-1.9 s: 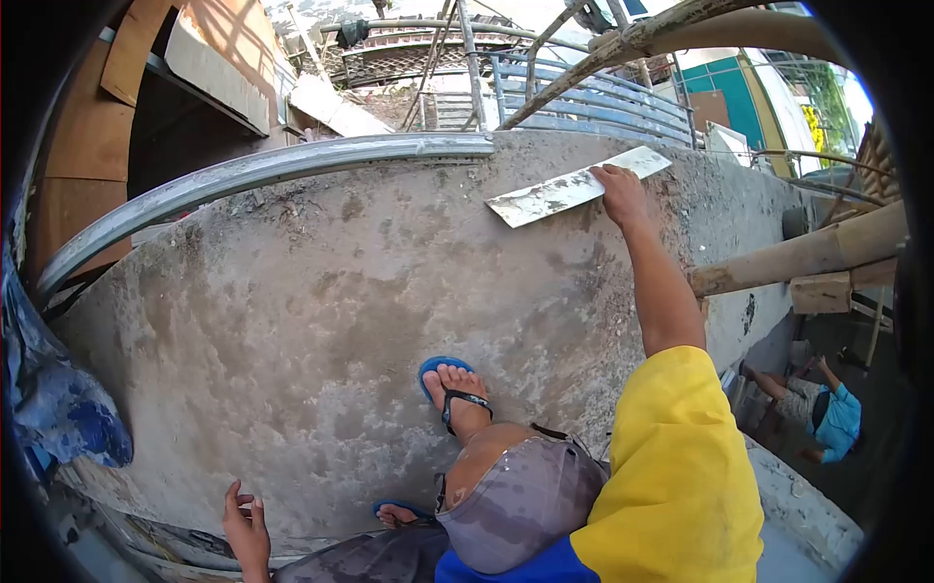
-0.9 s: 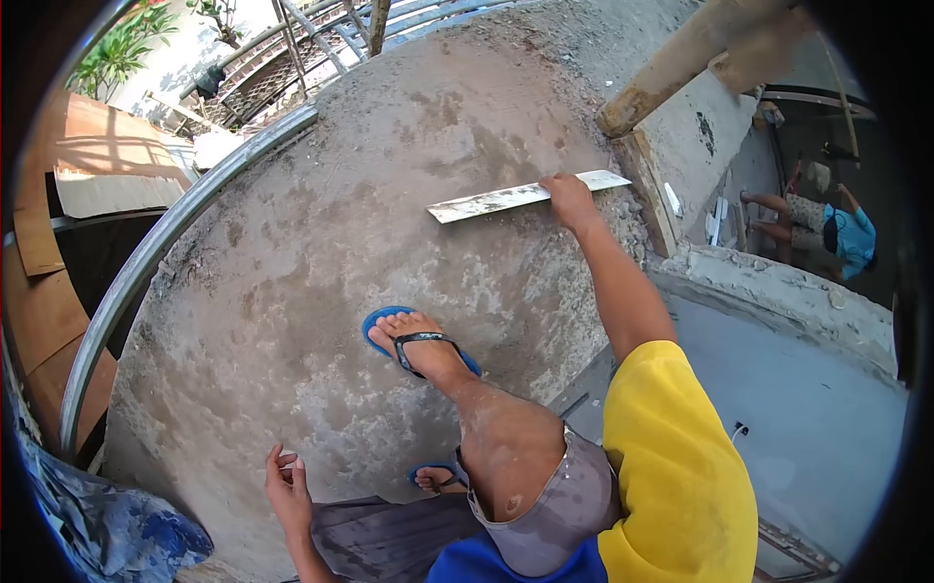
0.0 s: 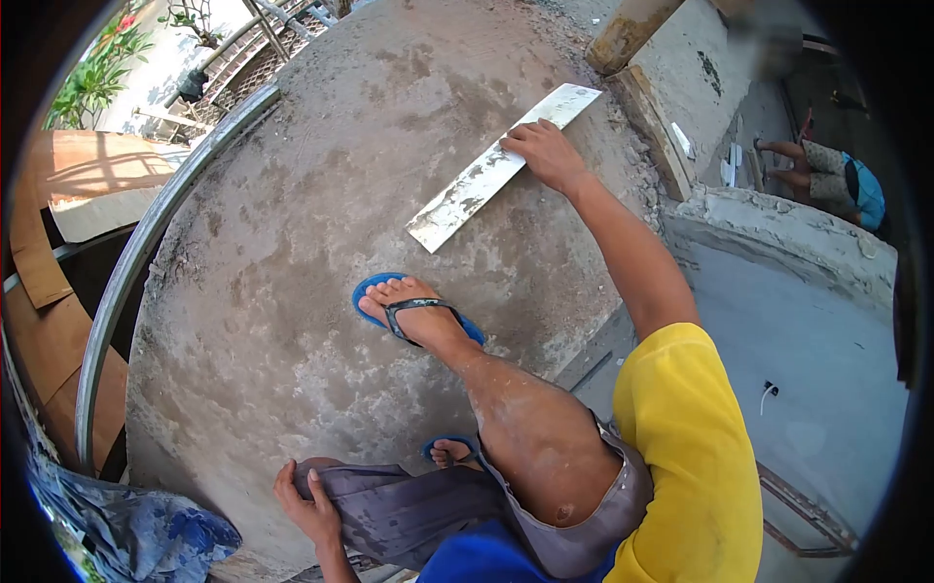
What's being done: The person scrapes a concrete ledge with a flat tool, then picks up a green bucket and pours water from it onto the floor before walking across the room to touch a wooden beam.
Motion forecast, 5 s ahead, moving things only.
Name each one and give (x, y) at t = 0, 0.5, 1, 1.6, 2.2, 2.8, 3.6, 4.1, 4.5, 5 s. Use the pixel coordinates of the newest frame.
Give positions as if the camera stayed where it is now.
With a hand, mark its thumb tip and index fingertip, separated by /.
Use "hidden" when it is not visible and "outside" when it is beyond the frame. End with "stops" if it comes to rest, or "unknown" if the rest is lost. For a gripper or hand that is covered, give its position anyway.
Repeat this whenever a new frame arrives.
long flat white scraping strip: (501, 163) (601, 312) (542, 252) (580, 324) (306, 186) (246, 245) (209, 329) (206, 382) (187, 373) (208, 354)
right hand: (524, 152)/(510, 147) (613, 306)/(602, 298) (554, 245)/(532, 236) (596, 331)/(581, 320) (340, 175)/(304, 182) (258, 232)/(235, 247) (191, 337)/(181, 320) (208, 387)/(199, 381) (182, 382)/(170, 372) (208, 363)/(200, 352)

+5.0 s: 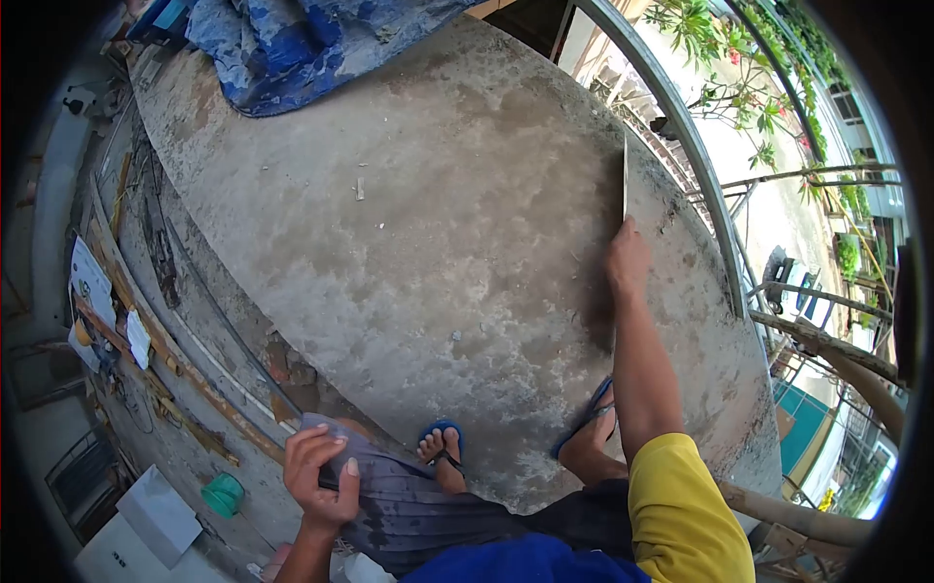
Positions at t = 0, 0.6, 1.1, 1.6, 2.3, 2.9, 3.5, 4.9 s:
long flat white scraping strip: (625, 236) (506, 211) (324, 364) (449, 178) (538, 172) (414, 295) (318, 401) hidden
left hand: (350, 463)/(343, 446) (331, 537)/(316, 526) (339, 567)/(321, 554) (315, 572)/(292, 560) (332, 572)/(306, 570) unknown
right hand: (620, 233)/(623, 222) (499, 205)/(504, 192) (318, 363)/(311, 344) (433, 162)/(443, 158) (519, 147)/(525, 148) unknown

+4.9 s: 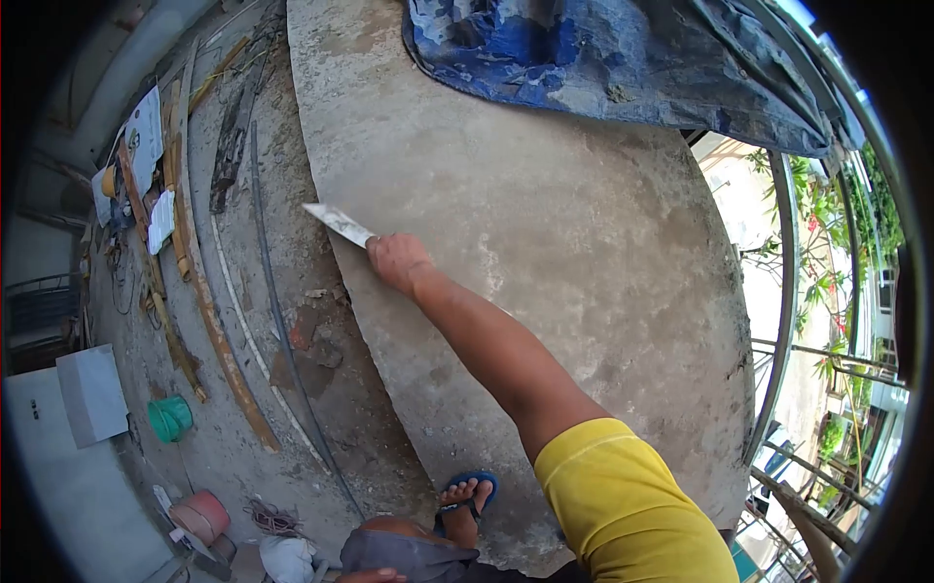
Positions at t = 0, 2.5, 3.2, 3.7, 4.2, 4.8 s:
long flat white scraping strip: hidden hidden (487, 64) (649, 85) (521, 58) (441, 40)

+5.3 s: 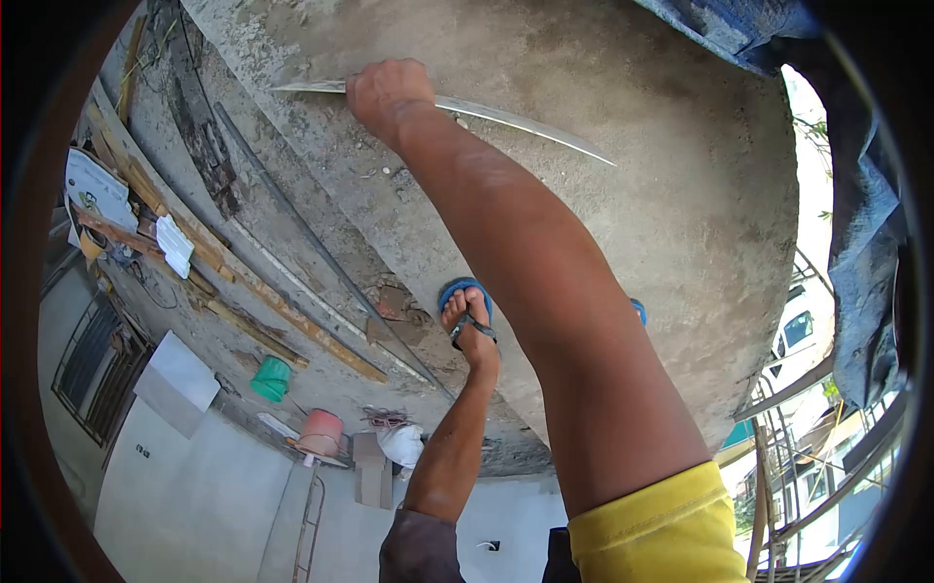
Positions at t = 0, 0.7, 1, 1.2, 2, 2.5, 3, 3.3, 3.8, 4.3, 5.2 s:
long flat white scraping strip: (430, 101) (405, 234) (465, 176) (493, 164) (381, 296) (704, 255) (421, 301) (604, 367) (300, 416) (404, 543) outside
left hand: (611, 165)/(611, 33) (519, 524)/(515, 484) (555, 516)/(560, 480) (547, 524)/(555, 491) (545, 517)/(559, 499) (566, 526)/(581, 495) (591, 513)/(596, 488) (595, 500)/(569, 452) (318, 455)/(293, 421) (393, 564)/(382, 547) outside
right hand: (374, 82)/(372, 74) (381, 216)/(377, 186) (440, 159)/(442, 122) (451, 123)/(464, 112) (372, 291)/(366, 270) (683, 238)/(685, 209) (409, 309)/(399, 291) (599, 374)/(593, 335) (224, 430)/(226, 354) (514, 19)/outside unknown

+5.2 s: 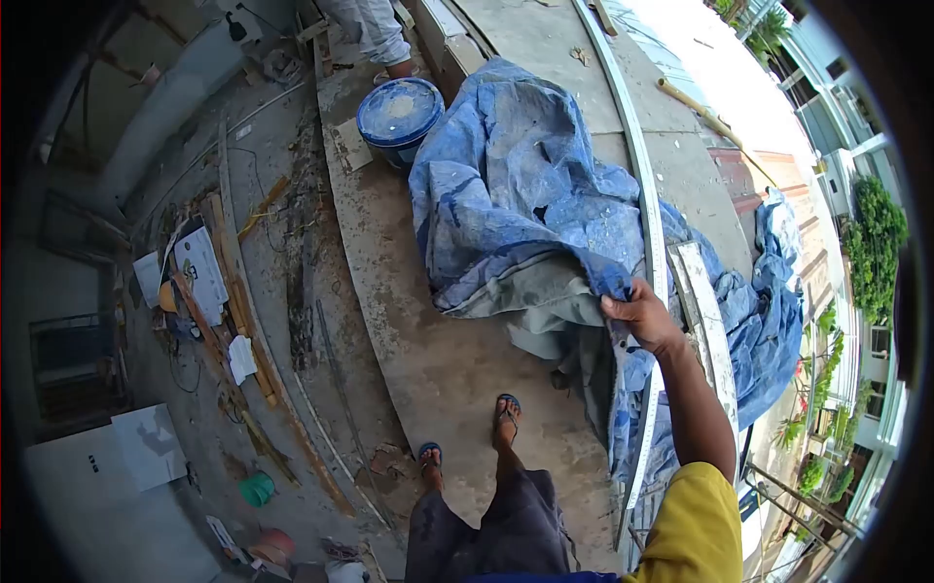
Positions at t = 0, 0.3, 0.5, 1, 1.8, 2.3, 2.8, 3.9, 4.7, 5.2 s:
long flat white scraping strip: (376, 564) (365, 565) (362, 557) (343, 528) (476, 422) (522, 330) (398, 332) (584, 439) (532, 433) (478, 433)
blue and grey tarp: (569, 233) (673, 251) (616, 470) stops
left hand: (358, 566)/(355, 561) outside outside (352, 551)/(333, 532) (429, 498)/(408, 472) (408, 503)/(395, 495) (398, 499)/(393, 492) (417, 526)/(413, 518) (447, 563)/(443, 558) (439, 567)/(436, 562)
right hand: (612, 304)/(611, 303) (818, 432)/(807, 446) (734, 470)/(747, 479) (533, 472)/(531, 440) (474, 423)/(487, 407) (520, 325)/(528, 319) (395, 330)/(399, 326) (582, 434)/(590, 431) (529, 434)/(535, 426) (476, 438)/(478, 428)

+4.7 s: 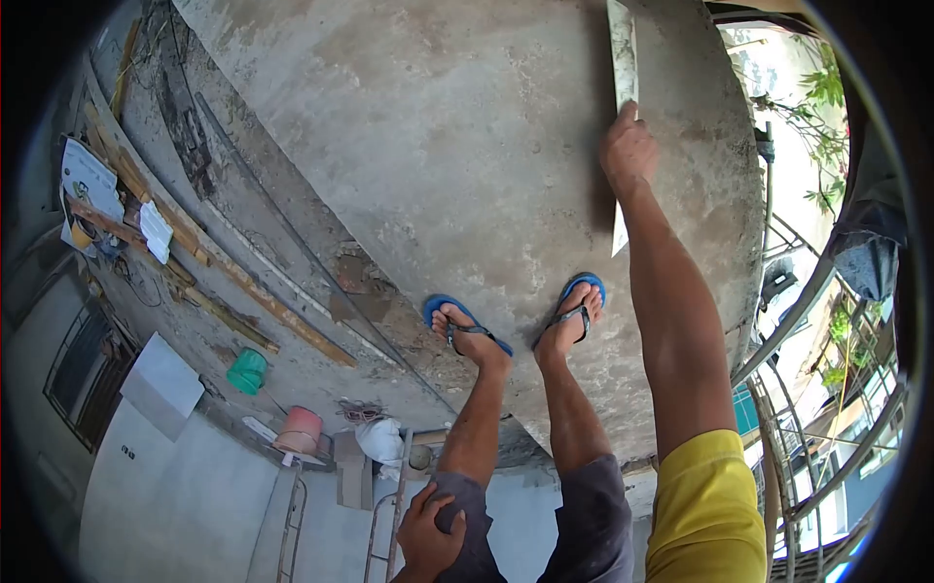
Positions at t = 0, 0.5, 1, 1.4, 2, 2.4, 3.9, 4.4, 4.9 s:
long flat white scraping strip: (625, 124) (476, 131) (352, 239) (509, 219) (544, 236) (381, 370) (679, 455) (585, 500) (539, 518)
left hand: (461, 517)/(451, 502) (446, 520)/(439, 506) (441, 522)/(434, 508) (456, 529)/(449, 516) (508, 536)/(500, 527) (508, 537)/(501, 528) (482, 546)/(471, 535) (410, 482)/(406, 467) (397, 511)/(395, 497)
right hand: (619, 126)/(627, 108) (471, 146)/(473, 117) (368, 246)/(353, 224) (507, 233)/(510, 202) (537, 240)/(542, 218) (383, 368)/(374, 353) (681, 460)/(681, 444) (587, 502)/(589, 496) (540, 522)/(543, 514)

